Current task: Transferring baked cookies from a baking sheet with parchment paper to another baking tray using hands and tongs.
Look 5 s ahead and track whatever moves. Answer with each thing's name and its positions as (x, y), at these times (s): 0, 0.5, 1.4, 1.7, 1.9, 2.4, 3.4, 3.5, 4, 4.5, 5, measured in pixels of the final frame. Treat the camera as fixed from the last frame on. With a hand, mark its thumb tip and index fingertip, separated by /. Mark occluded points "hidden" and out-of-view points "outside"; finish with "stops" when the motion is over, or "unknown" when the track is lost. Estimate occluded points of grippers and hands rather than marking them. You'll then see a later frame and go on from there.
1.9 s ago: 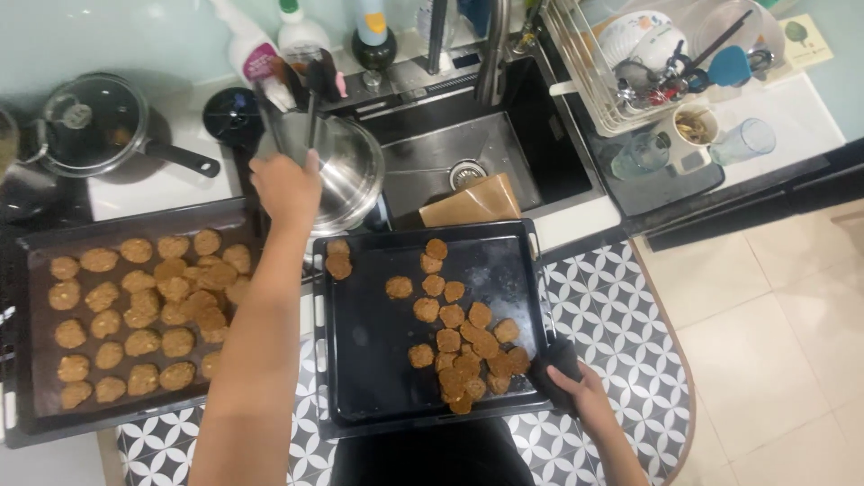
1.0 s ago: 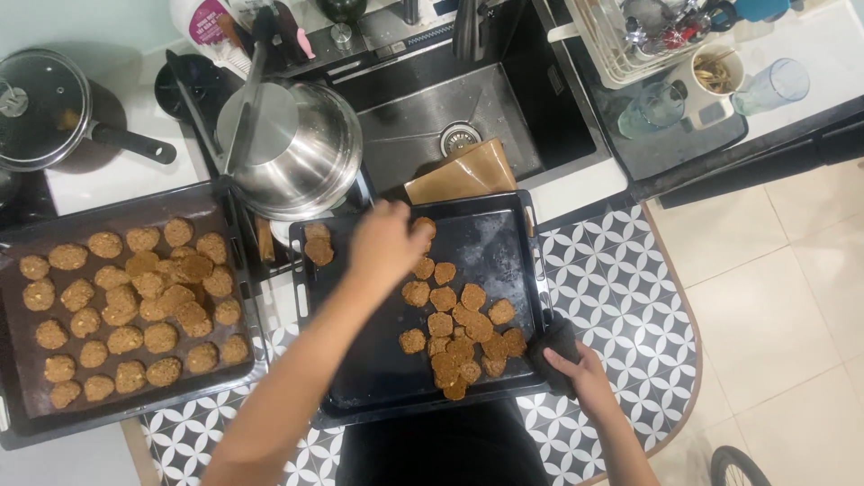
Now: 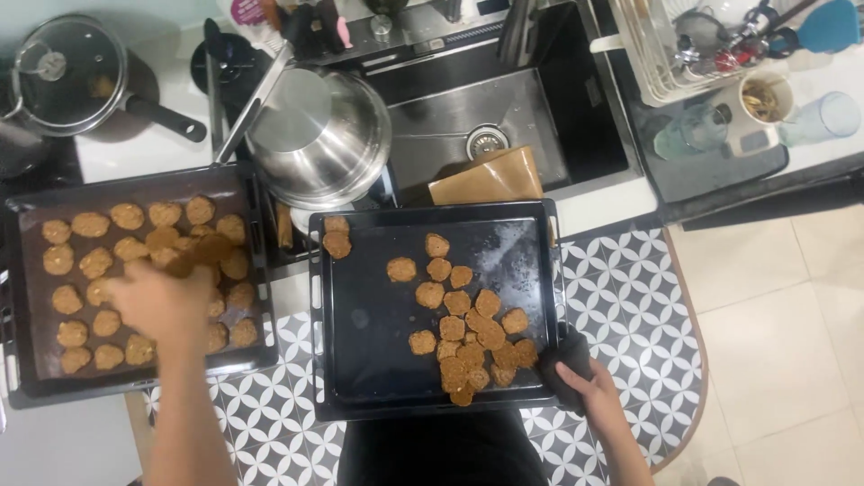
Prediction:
black baking tray: (437, 309) (438, 312) (442, 308) (442, 309) (440, 310) (442, 306) (432, 304) (433, 301) (451, 309) (450, 320) (455, 312)
pair of brown cookies: (336, 238) (336, 238) (336, 238) (336, 238) (336, 238) (336, 238) (336, 238) (336, 238) (336, 238) (336, 238) (315, 242)
left hand: (212, 266)/(171, 267) (402, 291)/(397, 264) (338, 304)/(321, 291) (434, 313)/(429, 287) (436, 314)/(431, 287) (241, 279)/(209, 277) (468, 287)/(453, 241) (472, 287)/(457, 240) (468, 288)/(451, 242) (241, 296)/(204, 281) (342, 244)/(341, 216)

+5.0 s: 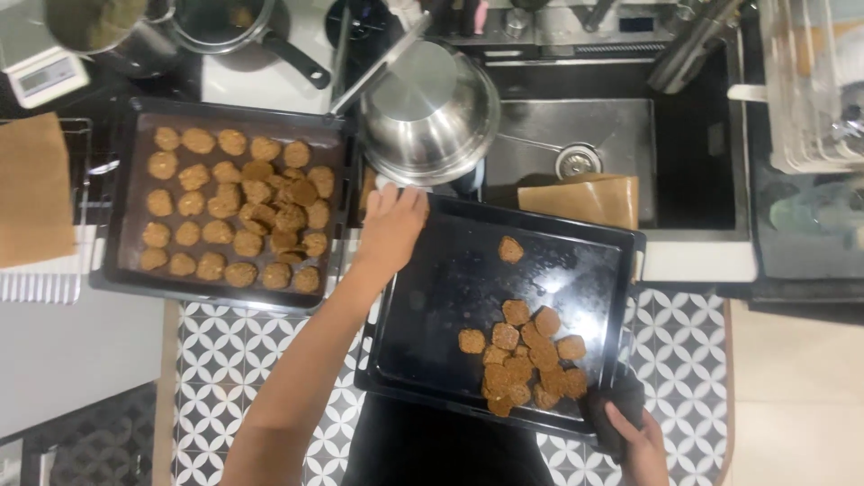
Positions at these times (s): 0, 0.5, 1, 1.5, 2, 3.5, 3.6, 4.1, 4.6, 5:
black baking tray: (499, 315) (505, 312) (493, 310) (486, 304) (484, 302) (485, 300) (483, 299) (480, 294) (497, 303) (491, 304)
dark cloth pot holder: (614, 408) (617, 403) (619, 396) stops
pair of brown cookies: (393, 216) (369, 214) hidden hidden hidden hidden hidden hidden hidden hidden
brown cookie: (471, 342) (471, 342) (471, 342) (479, 339) (508, 369) hidden hidden hidden hidden hidden
left hand: (413, 223)/(419, 194) (376, 224)/(363, 205) (428, 335)/(422, 312) (478, 355)/(476, 332) (517, 391)/(503, 352) (530, 381)/(524, 352) (546, 386)/(539, 348) (561, 337)/(559, 300) (553, 321)/(550, 290) (273, 231)/(219, 210)
right hand: (611, 407)/(607, 395) (612, 401)/(609, 395) (616, 400)/(611, 394) (619, 393)/(614, 386) stops

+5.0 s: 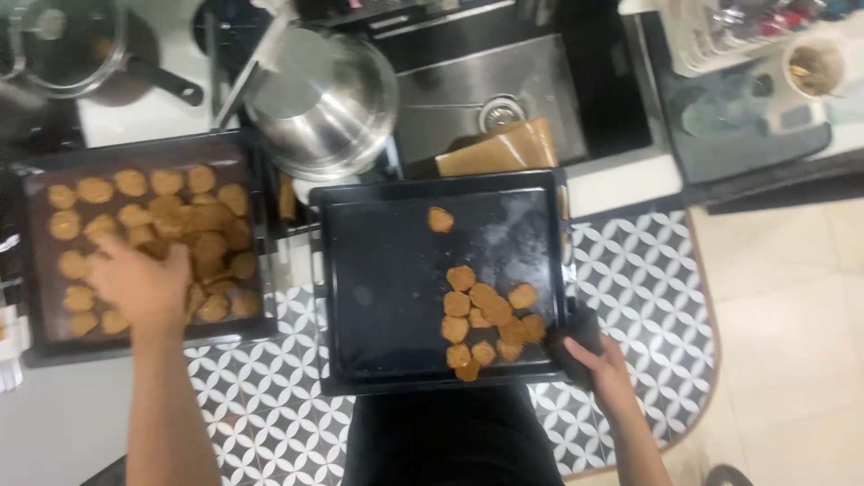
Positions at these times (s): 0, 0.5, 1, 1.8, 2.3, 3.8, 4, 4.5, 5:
brown cookie: (440, 219) (440, 219) (440, 219) (443, 221) (467, 279) hidden hidden hidden hidden
brown cookie: hidden hidden (514, 329) (514, 329) (514, 329) (514, 329) (514, 329) (425, 299) (335, 268)
left hand: (193, 249)/(126, 237) (478, 316)/(494, 282) (394, 296)/(384, 269) (443, 239)/(435, 210) (472, 295)/(456, 259) (449, 317)/(498, 285) (454, 316)/(497, 278) (519, 350)/(528, 312) (318, 270)/(307, 253)

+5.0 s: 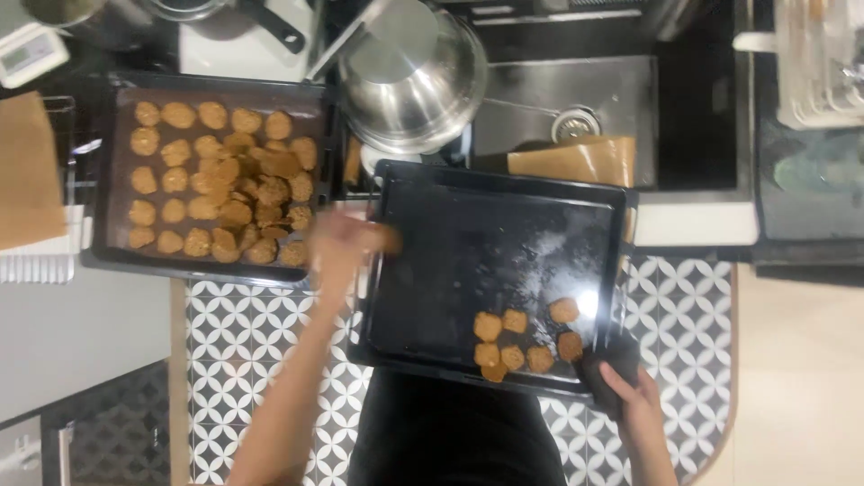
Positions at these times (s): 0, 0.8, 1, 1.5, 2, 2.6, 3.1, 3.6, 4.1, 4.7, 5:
black baking tray: (494, 279) (486, 277) (495, 279) (487, 281) (488, 276) (484, 273) (496, 273) (484, 272) (476, 263) (482, 263) (486, 271)
dark cloth pot holder: (609, 367) (624, 366) (625, 363) (622, 364) (632, 362) (629, 362) (630, 364) (626, 361) stops
brown cookie: (487, 325) (499, 332) (472, 308) hidden hidden hidden hidden hidden hidden hidden hidden
pair of brown cookies: (490, 362) (490, 362) (490, 362) (490, 362) (505, 360) (502, 362) (433, 302) hidden hidden hidden hidden
left hand: (373, 236)/(365, 217) (492, 342)/(509, 322) (461, 320)/(469, 299) (381, 268)/(377, 274) (506, 370)/(507, 339) (489, 360)/(523, 344) (422, 312)/(423, 287) (443, 302)/(445, 283) (531, 334)/(532, 314) (523, 287)/(516, 289) (325, 49)/(301, 25)
right hand: (609, 368)/(606, 361) (620, 367)/(615, 357) (620, 365)/(616, 354) (620, 364)/(616, 356) (628, 363)/(624, 352) (627, 361)/(622, 351) (625, 361)/(621, 351) (625, 360)/(622, 348) (622, 355)/(618, 345) stops

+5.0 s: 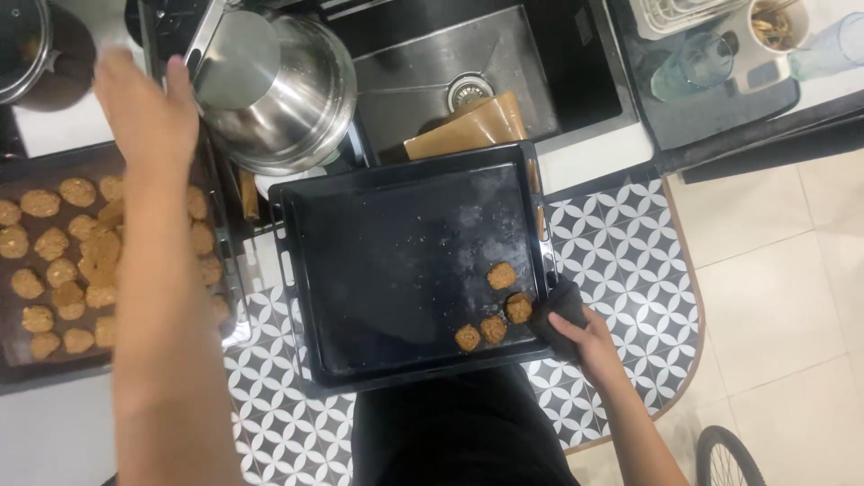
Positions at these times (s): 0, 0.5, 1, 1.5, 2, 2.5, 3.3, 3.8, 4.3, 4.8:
metal tongs with black tips: (198, 47) (198, 47) (187, 47) (454, 339) (472, 335) (402, 314) (452, 316) (390, 301) (113, 268) (408, 364)
black baking tray: (414, 266) (414, 266) (404, 269) (395, 259) (396, 261) (415, 260) (403, 260) (414, 260) (427, 264) (411, 261)
brown cookie: (502, 277) (502, 277) (502, 277) (502, 277) (502, 277) (502, 277) (502, 277) (426, 243) hidden hidden
brown cookie: (518, 308) (518, 308) (518, 308) (518, 308) (518, 308) (434, 263) hidden hidden hidden hidden
left hand: (174, 82)/(137, 62) (284, 22)/(266, 5) (203, 42)/(136, 45) (445, 371)/(423, 319) (460, 373)/(441, 330) (397, 353)/(365, 328) (442, 351)/(416, 310) (386, 332)/(360, 308) (166, 303)/(132, 323) (401, 402)/(391, 348)
right hand: (554, 316)/(550, 310) (555, 313)/(550, 305) (551, 316)/(547, 305) (552, 311)/(543, 305) (558, 307)/(544, 305) (562, 309)/(549, 307) (559, 305)/(547, 302) (561, 310)/(549, 306) (567, 312)/(556, 310) (568, 306)/(558, 306)

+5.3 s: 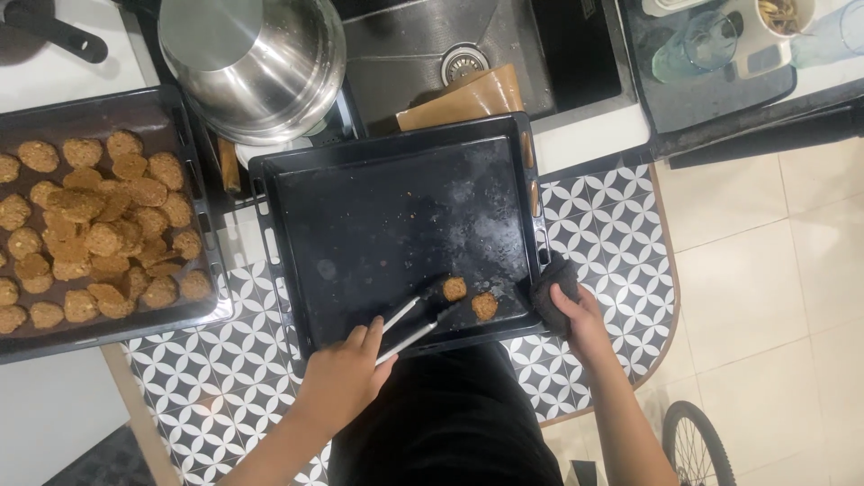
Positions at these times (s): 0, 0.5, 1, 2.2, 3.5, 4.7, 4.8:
metal tongs with black tips: (405, 327) (162, 256) (418, 327) (67, 193) outside (387, 309) (417, 335)
black baking tray: (398, 238) (416, 238) (389, 230) (422, 236) (433, 230) (437, 215) (458, 221)
dark cloth pot holder: (553, 292) (555, 293) (550, 283) (544, 292) (550, 277) (555, 263) (563, 268)
brown parchment sheet: (464, 101) (464, 101) (464, 101) (464, 101) (598, 44) (337, 225) (331, 241)
left hand: (393, 360)/(377, 319) (194, 295)/(155, 291) (403, 359)/(388, 309) (112, 245)/(58, 253) outside (359, 322)/(362, 306) (384, 334)/(393, 319)
right hand: (556, 287)/(546, 285) (555, 284)/(545, 281) (551, 275)/(540, 274) (541, 288)/(539, 280) (539, 278)/(543, 282) (555, 260)/(549, 259) (559, 264)/(554, 259)

